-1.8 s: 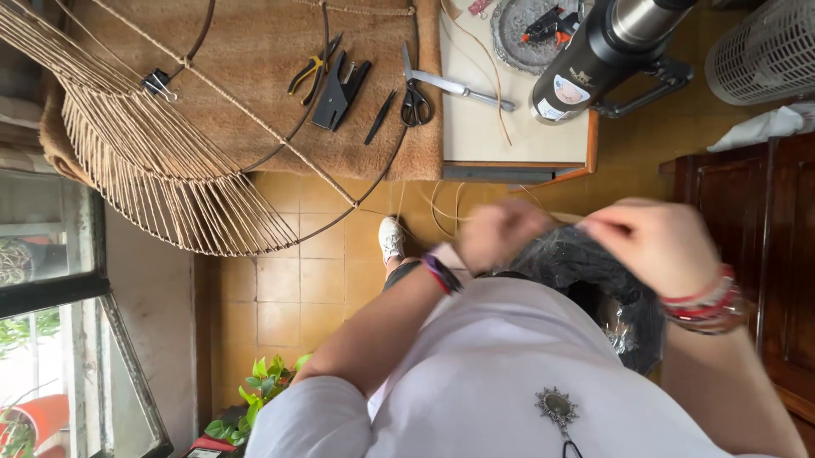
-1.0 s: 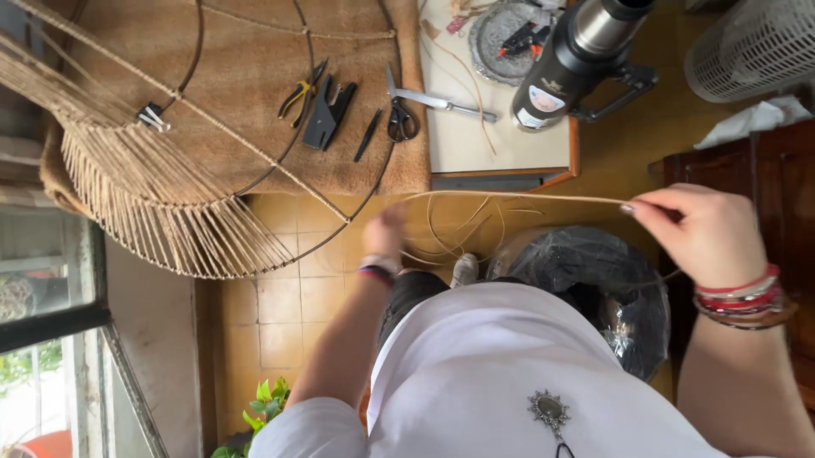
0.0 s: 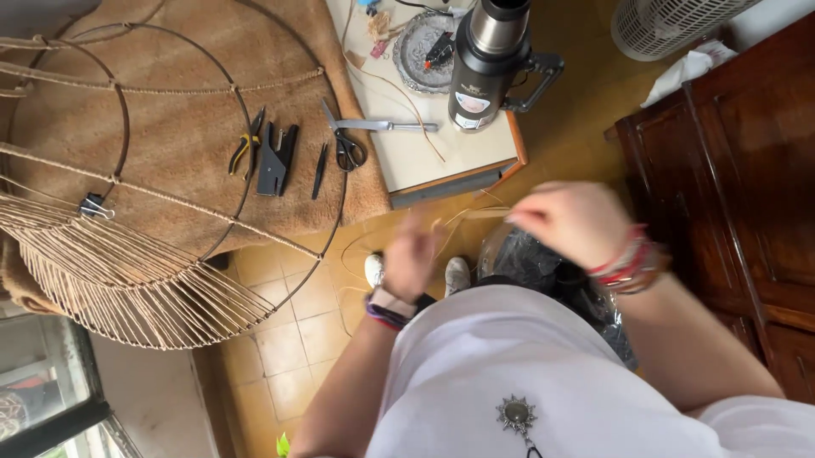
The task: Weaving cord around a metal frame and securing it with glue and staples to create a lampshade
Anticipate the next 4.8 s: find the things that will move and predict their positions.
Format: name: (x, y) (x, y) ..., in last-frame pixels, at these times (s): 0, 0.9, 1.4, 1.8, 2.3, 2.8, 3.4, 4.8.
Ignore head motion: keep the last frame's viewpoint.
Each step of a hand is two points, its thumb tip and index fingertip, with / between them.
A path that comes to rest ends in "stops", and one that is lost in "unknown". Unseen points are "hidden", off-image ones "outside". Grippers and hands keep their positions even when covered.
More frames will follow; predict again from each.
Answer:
long tan cord: (484, 212) (460, 218) (414, 233) (390, 211) (400, 210) (410, 249) (333, 232) (642, 269)
black-handled scissors: (343, 141) (343, 141) (343, 141) (343, 141) (343, 141) (343, 141) (344, 135) outside
left hand: (437, 233)/(428, 221) (424, 241)/(428, 232) (416, 245)/(382, 209) (316, 285)/(320, 288) (371, 244)/(377, 245) (385, 234)/(387, 236) (322, 238)/(332, 242) (591, 284)/(609, 274)
right hand: (517, 213)/(520, 213) (502, 212)/(502, 210) (433, 219)/(436, 220) (472, 134)/(481, 130) (444, 188)/(449, 185) (393, 187)/(392, 183) (363, 161)/(370, 145) (696, 258)/(733, 264)

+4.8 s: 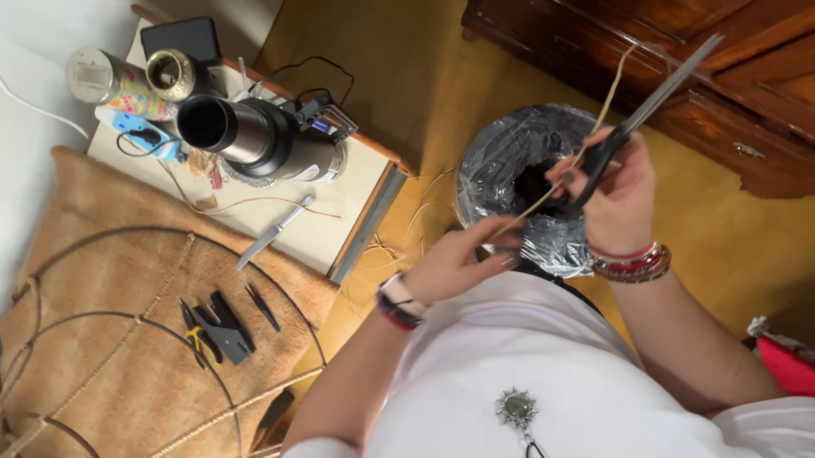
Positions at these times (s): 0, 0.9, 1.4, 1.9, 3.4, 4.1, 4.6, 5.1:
long tan cord: (532, 209) (562, 199) (548, 203) (430, 217) outside outside outside outside
black-handled scissors: (627, 130) (600, 196) (573, 202) (478, 208) (229, 320) stops
yellow and black pliers: (195, 336) (195, 336) (195, 336) (195, 336) (214, 314) (226, 318) (228, 371) outside
left hand: (506, 255)/(517, 226) (538, 212)/(555, 227) (532, 214)/(548, 229) (429, 217)/(450, 220) outside outside outside outside
right hand: (561, 167)/(591, 147) (590, 247)/(567, 211) (561, 254)/(554, 219) (501, 244)/(486, 204) (223, 350)/(233, 331) (215, 368)/(196, 327) (226, 382)/(240, 377) outside

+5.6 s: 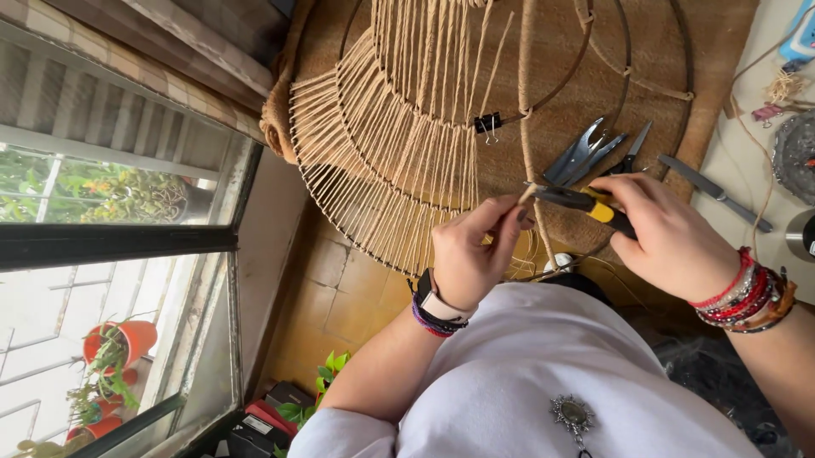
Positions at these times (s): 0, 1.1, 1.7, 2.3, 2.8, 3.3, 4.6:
long tan cord: (526, 195) (553, 188) (537, 188) (530, 200) (529, 191) (522, 122) (498, 91)
yellow and black pliers: (593, 209) (585, 201) (573, 195) (580, 196) (573, 189) (599, 146) (552, 75)
left hand: (521, 212)/(522, 204) (545, 204)/(545, 211) (526, 206)/(528, 212) (529, 217)/(532, 203) (521, 207)/(526, 185) (506, 111)/(491, 80) (493, 104)/(490, 101)
right hand: (621, 232)/(594, 184) (615, 224)/(606, 191) (600, 217)/(591, 182) (610, 206)/(593, 179) (597, 204)/(583, 180) (621, 196)/(588, 194) (597, 84)/(582, 54)

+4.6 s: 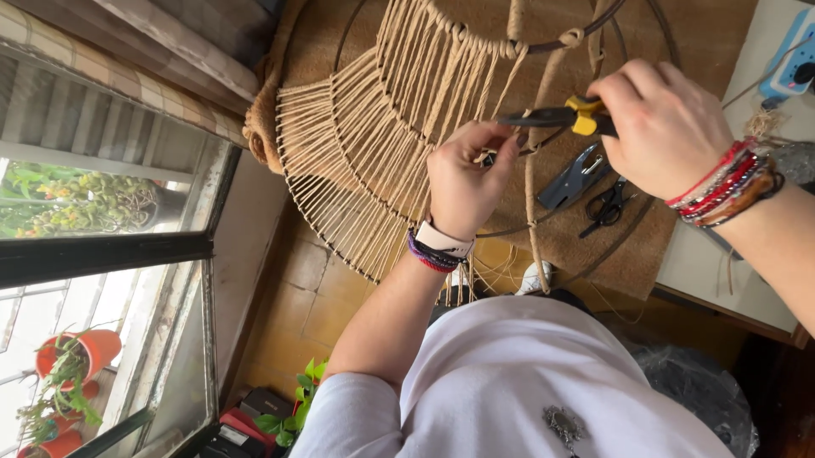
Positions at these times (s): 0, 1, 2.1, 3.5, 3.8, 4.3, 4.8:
long tan cord: (520, 130) (524, 151) (622, 202) (744, 200) (696, 221) (590, 255) (600, 188)
yellow and black pliers: (576, 117) (572, 131) (638, 201) (652, 169) (652, 169) (652, 169) hidden
ornate silver plate: (793, 165) (793, 165) (793, 165) (793, 165) (758, 186) (711, 168) (652, 171)
black and orange glue gun: outside outside outside outside outside outside (678, 170)
left hand: (513, 143)/(510, 140) (510, 160)/(509, 145) (573, 215)/(621, 181) (730, 182)/(740, 183) (723, 183)/(703, 179) (670, 177)/(656, 184) (606, 202)/(597, 216)
right hand: (615, 125)/(603, 95) (622, 128)/(610, 111) (610, 217)/(618, 223) (707, 229)/(728, 211) (704, 233)/(724, 208) (760, 226)/(777, 191) (717, 194)/(732, 168)

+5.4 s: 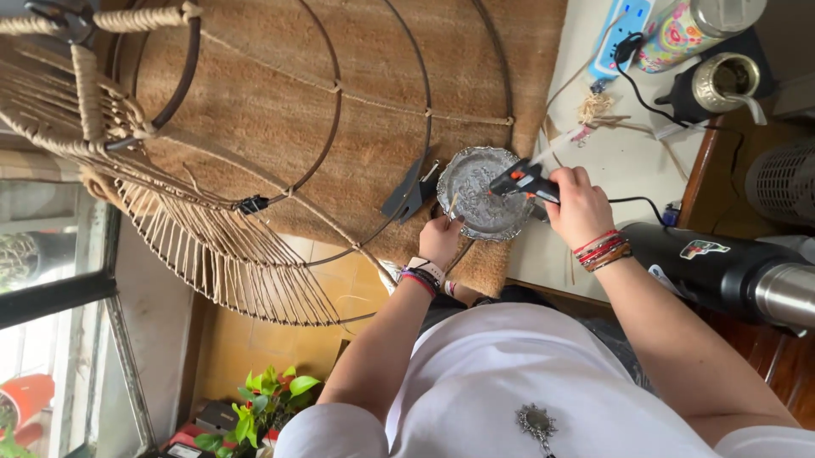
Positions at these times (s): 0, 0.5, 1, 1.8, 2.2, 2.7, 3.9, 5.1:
long tan cord: (453, 210) (424, 214) (130, 214) (174, 161) (111, 159) (364, 226) (393, 212) (403, 218)
black and orange glue gun: (522, 179) (513, 179) (490, 189) (490, 189) (490, 189) (490, 189) (522, 190) (539, 289)
left hand: (461, 219)/(454, 238) (422, 234)/(430, 220) (128, 270)/(127, 244) (114, 110)/(121, 135) (156, 229)/(176, 234) (396, 263)/(400, 262) (413, 245)/(431, 241) (423, 257)/(437, 236)
right hand: (549, 202)/(554, 179) (530, 202)/(538, 173) (390, 215)/(374, 193) (218, 182)/(212, 197) (263, 236)/(272, 246) (478, 221)/(475, 211) (529, 213)/(532, 191) (542, 316)/(571, 279)

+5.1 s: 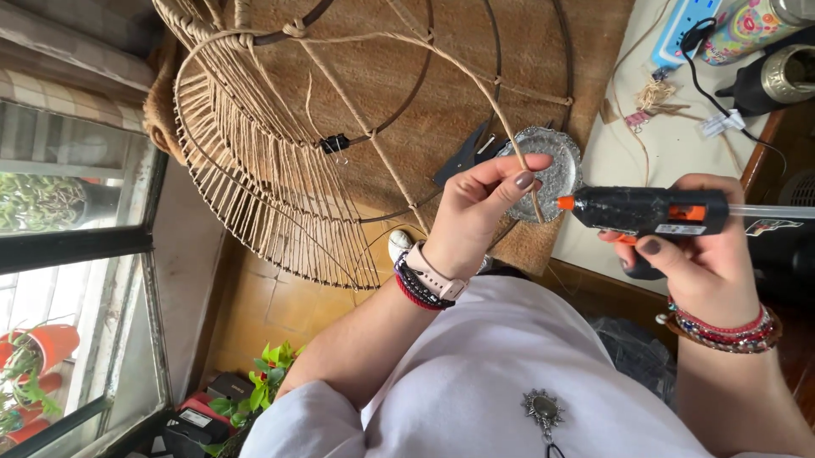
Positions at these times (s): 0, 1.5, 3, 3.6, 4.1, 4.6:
black and orange glue gun: (647, 214) (636, 212) (656, 196) (670, 191) (673, 189) (657, 188)
left hand: (529, 178)/(542, 161) (536, 172)/(548, 155) (517, 179)/(525, 171) (524, 186)/(534, 178) (531, 185)/(540, 175) (525, 186)/(514, 155)
right hand: (647, 240)/(681, 205) (646, 227)/(680, 206) (644, 229)/(615, 212) (686, 215)/(630, 235) (685, 215)/(631, 228) (657, 216)/(622, 231)

